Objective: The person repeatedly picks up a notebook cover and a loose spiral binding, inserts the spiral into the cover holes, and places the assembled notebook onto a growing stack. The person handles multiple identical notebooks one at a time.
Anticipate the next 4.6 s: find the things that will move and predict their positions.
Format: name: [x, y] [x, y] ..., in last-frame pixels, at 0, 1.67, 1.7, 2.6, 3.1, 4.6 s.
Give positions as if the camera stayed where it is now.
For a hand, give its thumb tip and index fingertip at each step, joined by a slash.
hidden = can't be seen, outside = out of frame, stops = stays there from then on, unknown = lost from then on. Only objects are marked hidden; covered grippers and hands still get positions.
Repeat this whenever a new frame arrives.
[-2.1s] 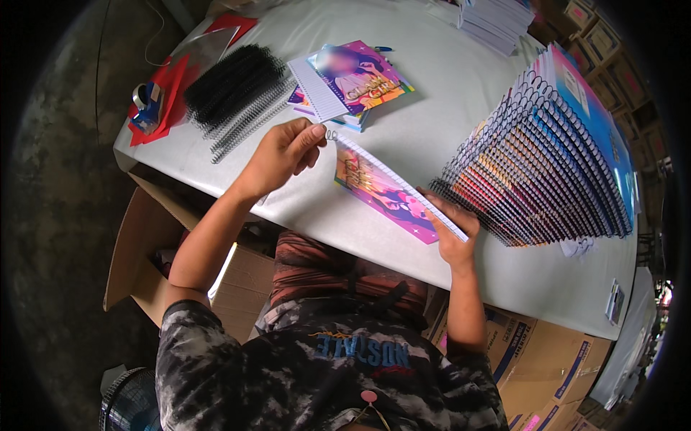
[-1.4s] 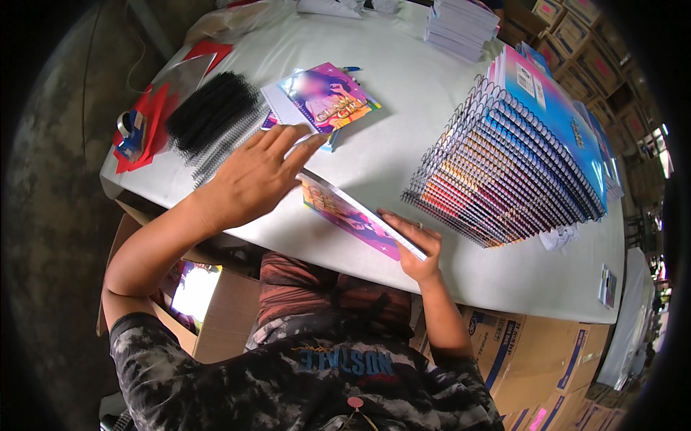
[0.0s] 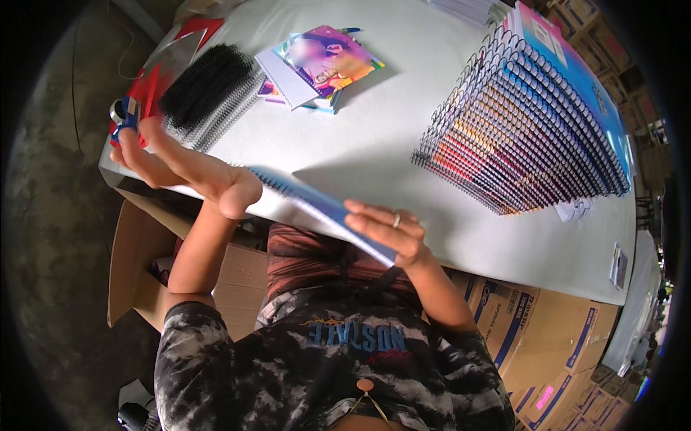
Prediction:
Glam Girl notebook: [324, 218] [324, 201] [310, 200] [320, 209] hidden [574, 74]
black spiral binding coil: [254, 172] [287, 166] [267, 166] [348, 172] hidden hidden
left hand: [286, 207]/[221, 161] [350, 276]/[361, 224] [354, 273]/[361, 216] [292, 164]/[294, 150] unknown
right hand: [360, 231]/[354, 213] [333, 213]/[330, 179] [329, 217]/[324, 183] [315, 168]/[327, 156] [631, 168]/[639, 160] [482, 197]/[483, 184]

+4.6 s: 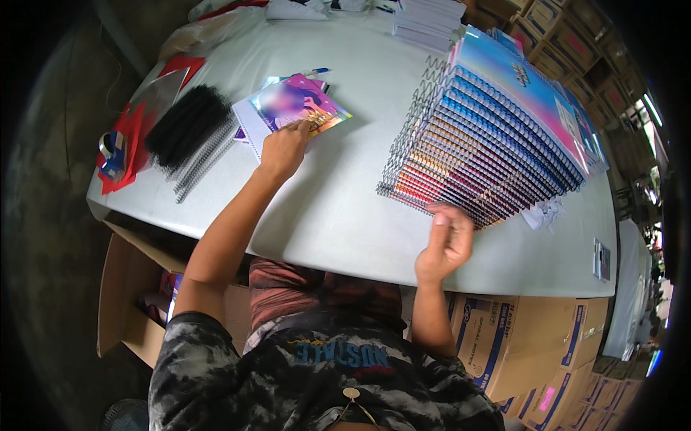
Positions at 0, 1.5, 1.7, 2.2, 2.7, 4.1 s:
Glam Girl notebook: [294, 108] [331, 203] [320, 207] [331, 193] [330, 197] [326, 208]
black spiral binding coil: hidden hidden [201, 170] [244, 165] [227, 207] [258, 176]
left hand: [305, 139]/[304, 121] [262, 209]/[267, 188] [224, 155]/[214, 149] [241, 159]/[249, 174] [255, 149]/[249, 183] [258, 186]/[262, 164]
right hand: [442, 216]/[442, 205] [356, 209]/[355, 199] [354, 216]/[350, 199] [366, 200]/[363, 180] [364, 205]/[357, 188] [360, 216]/[347, 198]

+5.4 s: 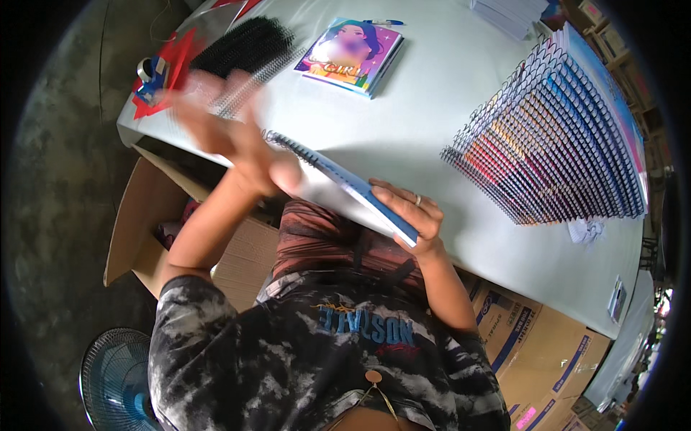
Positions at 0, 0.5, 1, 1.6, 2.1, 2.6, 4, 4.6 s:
Glam Girl notebook: [351, 194] [368, 192] [359, 201] [353, 198] [336, 153] [365, 158] [603, 100] [600, 100]
black spiral binding coil: [275, 140] [309, 133] [295, 142] [299, 150] [315, 151] [372, 141] [601, 116] [603, 124]
left hand: [330, 196]/[284, 139] [353, 237]/[350, 169] [355, 241]/[346, 166] [341, 229]/[323, 149] [376, 270]/[392, 216] [348, 180]/[350, 132] [582, 56]/[568, 32] [561, 31]/[543, 45]
right hand: [377, 216]/[377, 196] [380, 205]/[384, 182] [366, 207]/[366, 183] [359, 203]/[361, 171] [358, 200]/[360, 168] [340, 204]/[380, 116] [643, 187]/[648, 196] [647, 197]/[641, 183]

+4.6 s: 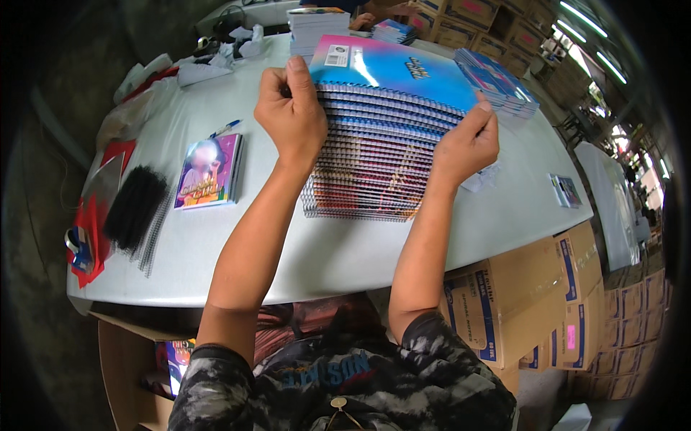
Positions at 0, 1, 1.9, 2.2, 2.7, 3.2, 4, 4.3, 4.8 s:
Glam Girl notebook: [207, 170] [257, 245] [267, 225] [268, 223] [266, 225] [266, 230] [258, 246] [244, 267] [256, 277]
black spiral binding coil: hidden hidden [147, 247] [181, 228] [190, 212] [194, 215] [190, 229] [174, 258] [190, 262]
left hand: [300, 61]/[302, 81] [185, 289]/[171, 230] [148, 209]/[146, 209] [186, 217]/[195, 223] [190, 210]/[198, 219] [201, 216]/[198, 202] [206, 239]/[192, 208] [215, 278]/[166, 234] [246, 315]/[215, 267]
right hand: [484, 103]/[476, 97] [294, 236]/[282, 216] [292, 225]/[286, 209] [294, 220]/[288, 206] [292, 224]/[284, 210] [292, 228]/[284, 217] [288, 245]/[268, 235] [279, 263]/[259, 254] [269, 272]/[255, 259]

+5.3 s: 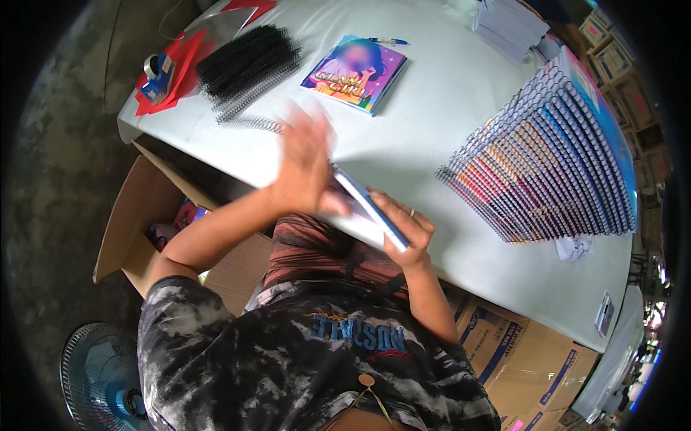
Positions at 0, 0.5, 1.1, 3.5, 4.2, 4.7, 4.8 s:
Glam Girl notebook: [364, 210] [355, 206] [364, 210] hidden [610, 128] [606, 119] [606, 119]
black spiral binding coil: [281, 131] [299, 151] [313, 157] hidden [625, 108] hidden hidden
left hand: [338, 225]/[319, 144] [345, 243]/[348, 168] [356, 255]/[360, 200] unknown

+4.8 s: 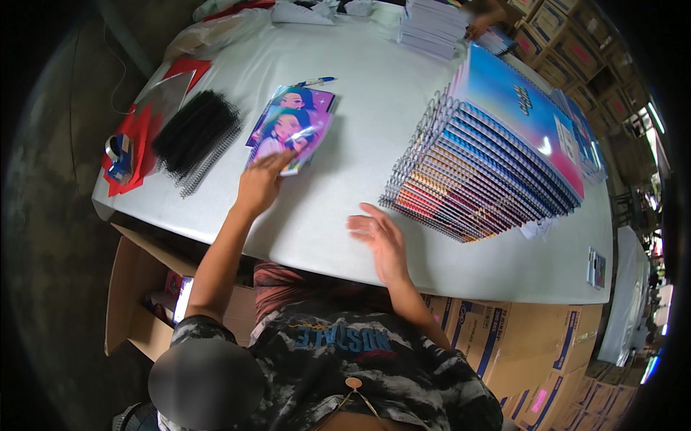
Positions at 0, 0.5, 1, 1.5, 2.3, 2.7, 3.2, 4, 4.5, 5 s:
Glam Girl notebook: [289, 140] [325, 205] [327, 206] [331, 194] [326, 200] [323, 204] [318, 210] [306, 236] [305, 243] [314, 234]
black spiral binding coil: hidden hidden [211, 172] [234, 168] [228, 185] [255, 173] [208, 179] [203, 189] [223, 198] [256, 194]
left hand: [280, 174]/[293, 151] [259, 229]/[253, 190] [228, 155]/[219, 147] [242, 161]/[250, 162] [250, 159]/[250, 172] [264, 167]/[267, 150] [255, 179]/[261, 162] [288, 247]/[256, 193] [296, 265]/[271, 205] [311, 286]/[302, 235]
right hand: [377, 223]/[359, 211] [368, 215]/[362, 197] [358, 213]/[356, 198] [363, 199]/[361, 184] [361, 208]/[357, 192] [353, 213]/[346, 197] [353, 221]/[342, 205] [331, 246]/[326, 230] [326, 250]/[321, 232] [329, 243]/[321, 226]

